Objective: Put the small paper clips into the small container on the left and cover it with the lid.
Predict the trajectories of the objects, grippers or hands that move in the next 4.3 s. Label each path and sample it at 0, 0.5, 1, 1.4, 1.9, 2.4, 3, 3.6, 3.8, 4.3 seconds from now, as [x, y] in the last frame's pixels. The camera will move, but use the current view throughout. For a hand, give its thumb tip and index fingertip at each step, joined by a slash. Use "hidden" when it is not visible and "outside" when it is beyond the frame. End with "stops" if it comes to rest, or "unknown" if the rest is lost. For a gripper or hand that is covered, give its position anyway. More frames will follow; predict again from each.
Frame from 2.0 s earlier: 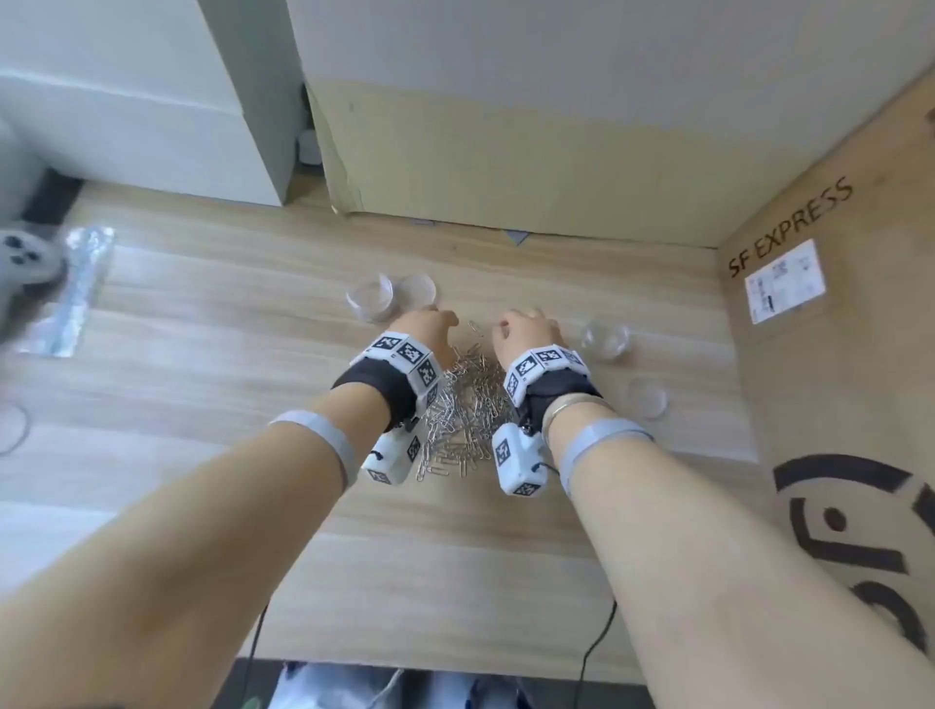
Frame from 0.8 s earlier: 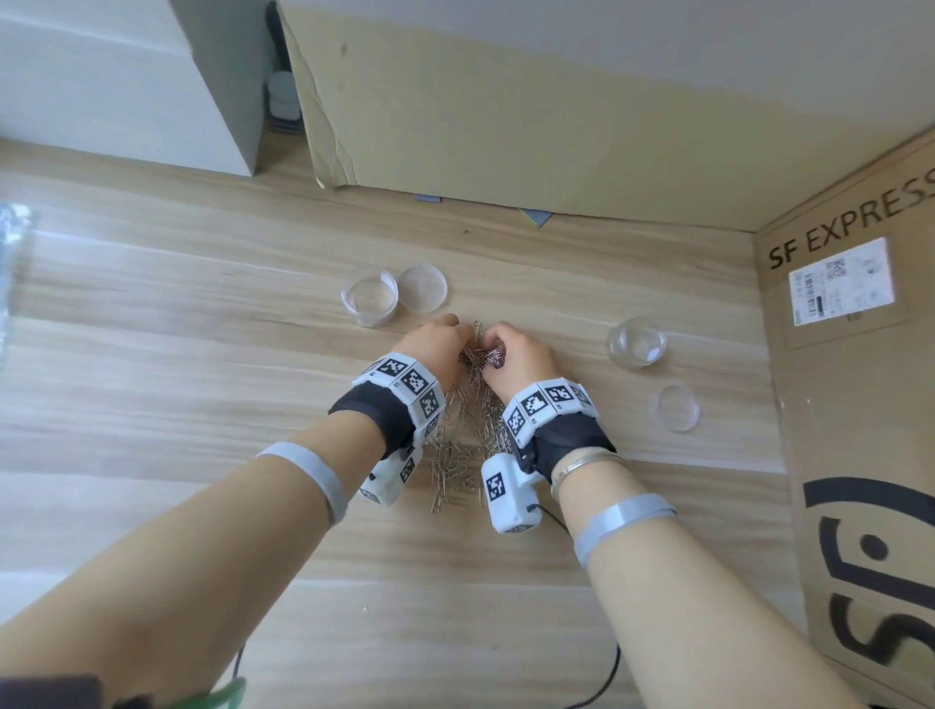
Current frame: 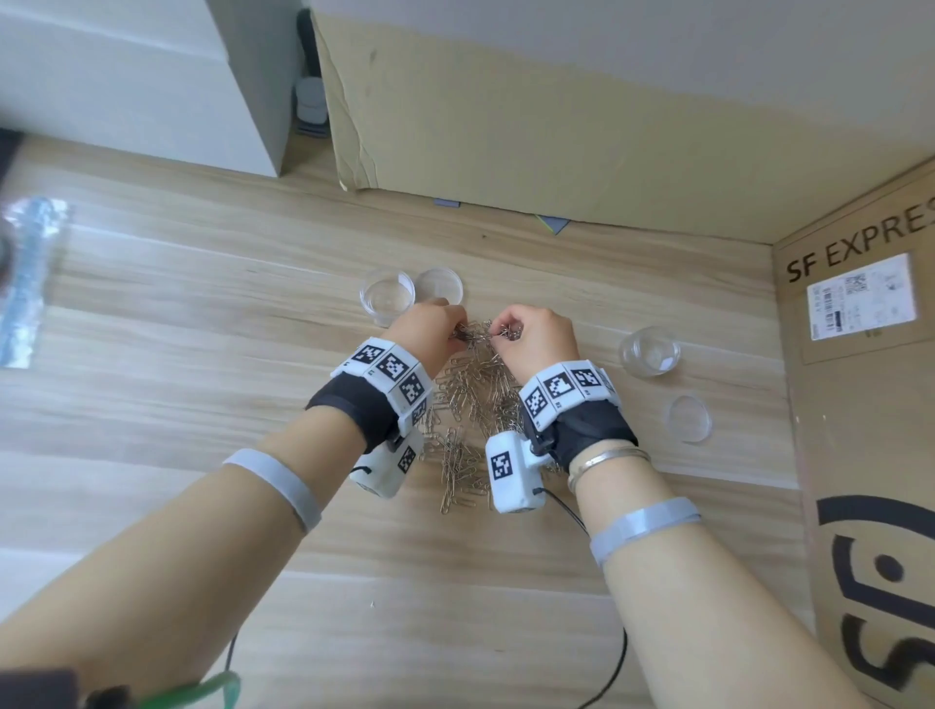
small clear plastic container: [387, 298] [387, 298] [387, 298] [393, 304] [404, 309] [419, 321] [433, 328] [434, 329] [433, 330] [426, 330]
bunch of small paper clips: [467, 333] [394, 283] [387, 293] [391, 303] [404, 308] [419, 319] [433, 326] [433, 328] [432, 329] hidden
bunch of small paper clips: [507, 332] [481, 330] [470, 308] [410, 283] hidden hidden hidden hidden hidden hidden
bunch of small paper clips: hidden hidden hidden hidden hidden hidden [478, 384] [486, 357] [484, 324] [435, 320]
left hand: [463, 337]/[461, 318] [388, 289]/[380, 272] [393, 297]/[379, 265] [401, 337]/[391, 273] [407, 340]/[401, 280] [422, 349]/[417, 289] [434, 360]/[433, 300] stops
right hand: [499, 335]/[488, 334] [476, 334]/[466, 331] [458, 310]/[450, 309] [400, 287]/[388, 288] [444, 286]/[429, 294] [483, 364]/[464, 373] [479, 398]/[470, 369] [485, 361]/[477, 354] [474, 331]/[466, 325] [424, 319]/[422, 308]

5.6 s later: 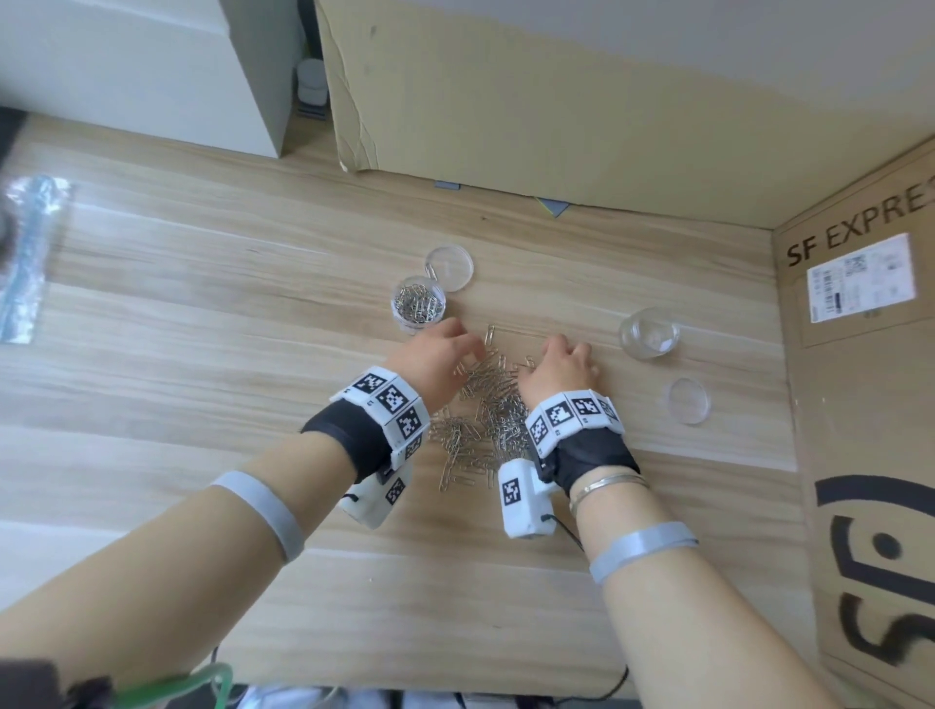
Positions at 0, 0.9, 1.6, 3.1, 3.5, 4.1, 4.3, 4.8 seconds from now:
bunch of small paper clips: [491, 380] [498, 379] [487, 334] [414, 293] hidden hidden hidden hidden
left hand: [458, 372]/[482, 352] [474, 388]/[485, 352] [465, 334]/[464, 321] [382, 294]/[399, 278] [399, 301]/[405, 276] [423, 332]/[407, 271] [422, 330]/[407, 270] [416, 322]/[404, 265]
right hand: [524, 370]/[546, 353] [517, 389]/[504, 363] [494, 338]/[491, 327] [428, 273]/[413, 262] [452, 294]/[439, 286] [454, 301]/[439, 286] [453, 291]/[443, 280] [440, 268]/[443, 272]

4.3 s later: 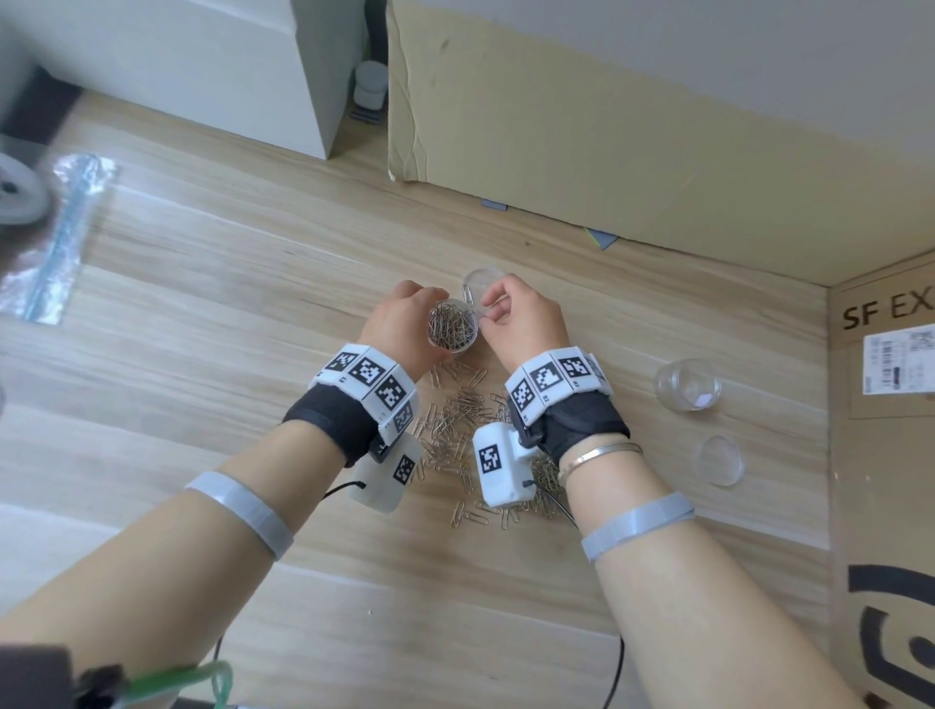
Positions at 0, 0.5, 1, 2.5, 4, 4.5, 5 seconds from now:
bunch of small paper clips: hidden hidden hidden [508, 418] [472, 304] [455, 305] [447, 314]
left hand: [453, 355]/[443, 291] [447, 347]/[441, 285] [445, 343]/[441, 280] [465, 437]/[481, 373] [456, 311]/[447, 296] [426, 297]/[447, 279] [423, 299]/[429, 284]
right hand: [490, 319]/[481, 306] [478, 293]/[480, 296] [489, 294]/[481, 303] [485, 449]/[525, 370] [479, 307]/[472, 297] [460, 299]/[454, 289] [451, 287]/[447, 281]

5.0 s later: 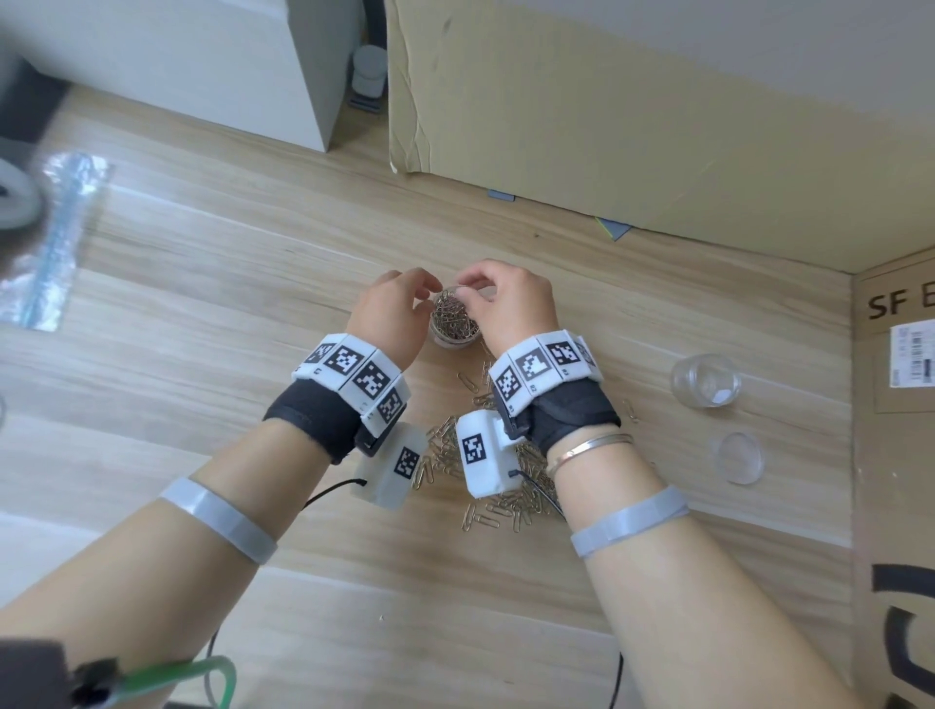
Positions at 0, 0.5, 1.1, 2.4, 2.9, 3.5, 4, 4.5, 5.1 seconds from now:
left hand: [428, 298]/[434, 281] [454, 296]/[439, 282] [462, 303]/[465, 269] [460, 353]/[454, 281] [458, 348]/[455, 279] [458, 347]/[454, 277] [459, 344]/[456, 275] [474, 316]/[458, 274] [472, 337]/[453, 277]
right hand: [458, 285]/[454, 278] [483, 308]/[482, 298] [477, 378]/[506, 336] [519, 281]/[518, 281] [514, 281]/[514, 282] [506, 285]/[510, 289] [470, 293]/[466, 300] [500, 306]/[507, 247] [474, 326]/[479, 264]

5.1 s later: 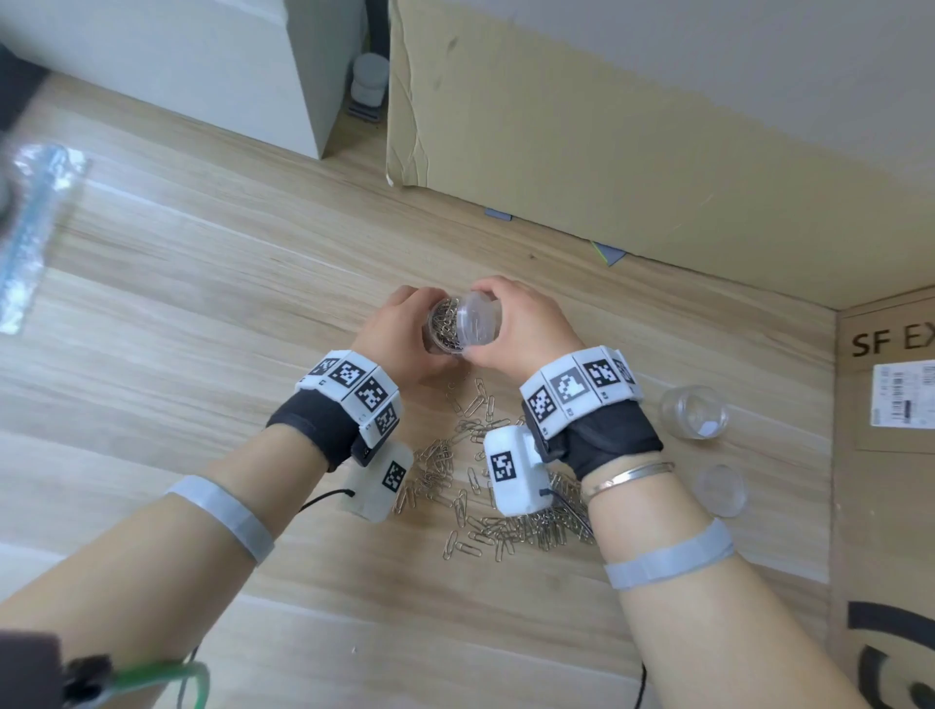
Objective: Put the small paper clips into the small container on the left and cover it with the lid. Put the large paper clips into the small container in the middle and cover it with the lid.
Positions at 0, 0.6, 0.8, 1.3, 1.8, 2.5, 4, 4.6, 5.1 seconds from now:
small clear plastic container: [450, 326] [470, 323] [476, 316] [492, 306] [523, 257] [514, 259] stops
round clear plastic lid: [478, 319] [482, 319] [494, 308] [501, 300] [526, 253] [515, 253] stops
bunch of large paper clips: hidden hidden hidden hidden hidden hidden [540, 491] [546, 487] [552, 468]
left hand: [462, 358]/[445, 296] [482, 353]/[471, 292] [486, 348]/[476, 289] [495, 339]/[486, 285] [490, 274]/[501, 233] [498, 265]/[513, 216] [489, 392]/[496, 358] [531, 539]/[552, 439] [545, 492]/[558, 437]
right hand: [465, 349]/[473, 284] [474, 354]/[468, 286] [467, 314]/[519, 300] [481, 319]/[520, 288] [509, 277]/[544, 211] [572, 310]/[589, 263] [626, 436]/[628, 422] [555, 516]/[602, 452] [560, 500]/[567, 458]

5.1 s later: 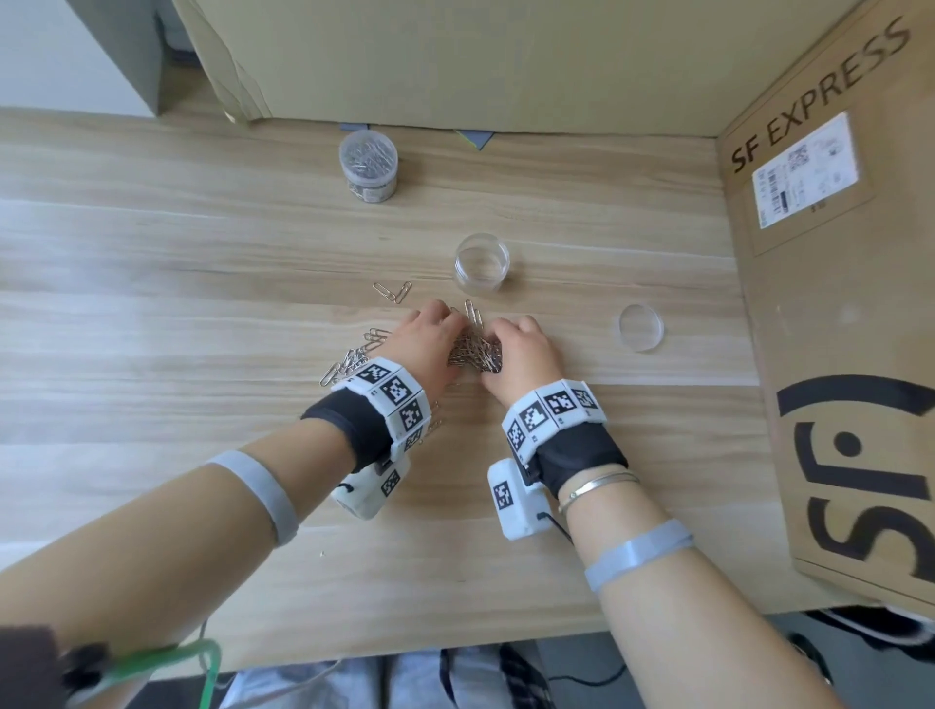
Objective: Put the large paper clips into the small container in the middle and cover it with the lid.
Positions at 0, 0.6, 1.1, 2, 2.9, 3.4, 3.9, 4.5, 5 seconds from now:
bunch of large paper clips: [475, 352] [479, 316] [478, 240] [482, 263] [482, 263] [482, 263] [482, 263] [482, 263] hidden
bunch of large paper clips: hidden hidden hidden [473, 352] [473, 352] [451, 356] [443, 352] [452, 336] [482, 245]
left hand: [466, 370]/[468, 320] [468, 322]/[465, 309] [460, 245]/[461, 237] [503, 239]/[496, 222] [416, 331]/[446, 310] [429, 350]/[445, 318] [431, 386]/[427, 308] [435, 343]/[440, 326] [460, 253]/[468, 244]
right hand: [485, 375]/[484, 337] [487, 322]/[481, 305] [485, 250]/[480, 236] [546, 274]/[526, 268] [516, 332]/[509, 317] [479, 350]/[481, 338] [438, 400]/[457, 309] [460, 349]/[449, 335] [484, 263]/[475, 249]

